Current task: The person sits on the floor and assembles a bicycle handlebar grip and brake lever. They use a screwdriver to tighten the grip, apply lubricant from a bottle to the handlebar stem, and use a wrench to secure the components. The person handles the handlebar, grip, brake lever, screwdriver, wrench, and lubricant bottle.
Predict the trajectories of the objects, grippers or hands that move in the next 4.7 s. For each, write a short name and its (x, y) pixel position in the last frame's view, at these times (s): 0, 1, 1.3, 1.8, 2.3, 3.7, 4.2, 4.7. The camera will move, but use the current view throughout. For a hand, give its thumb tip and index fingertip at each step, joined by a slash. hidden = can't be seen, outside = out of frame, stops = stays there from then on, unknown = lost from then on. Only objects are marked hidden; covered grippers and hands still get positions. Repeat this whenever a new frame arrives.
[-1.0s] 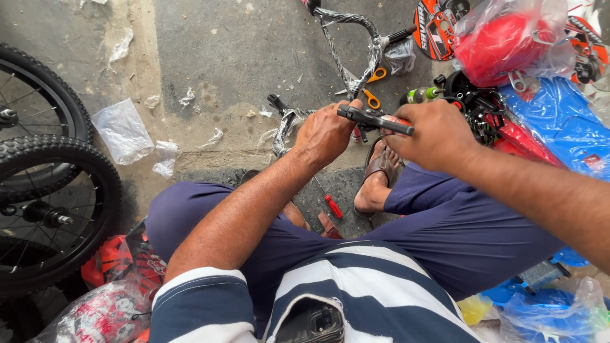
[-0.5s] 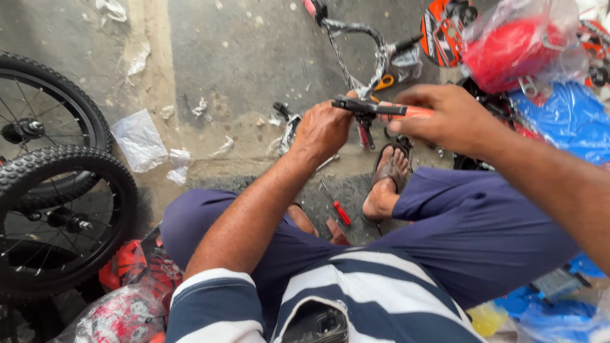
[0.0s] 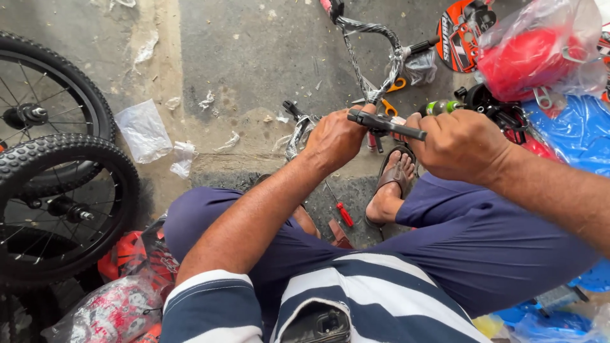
orange-red handlebar grip: (417, 130) (420, 129) (416, 120) (410, 131) (408, 120) (418, 127) (423, 139) (399, 120)
left hand: (363, 120)/(365, 120) (367, 134)/(372, 117) (372, 130)/(372, 124) (373, 138)/(374, 135) (371, 134)/(377, 133) (355, 123)/(361, 123) (358, 126)/(364, 121) (360, 121)/(357, 108)
right hand: (413, 134)/(422, 126) (395, 160)/(400, 102) (385, 141)/(404, 121) (387, 134)/(399, 126) (375, 139)/(394, 119) (391, 132)/(398, 126) (404, 139)/(411, 134) (453, 112)/(427, 101)

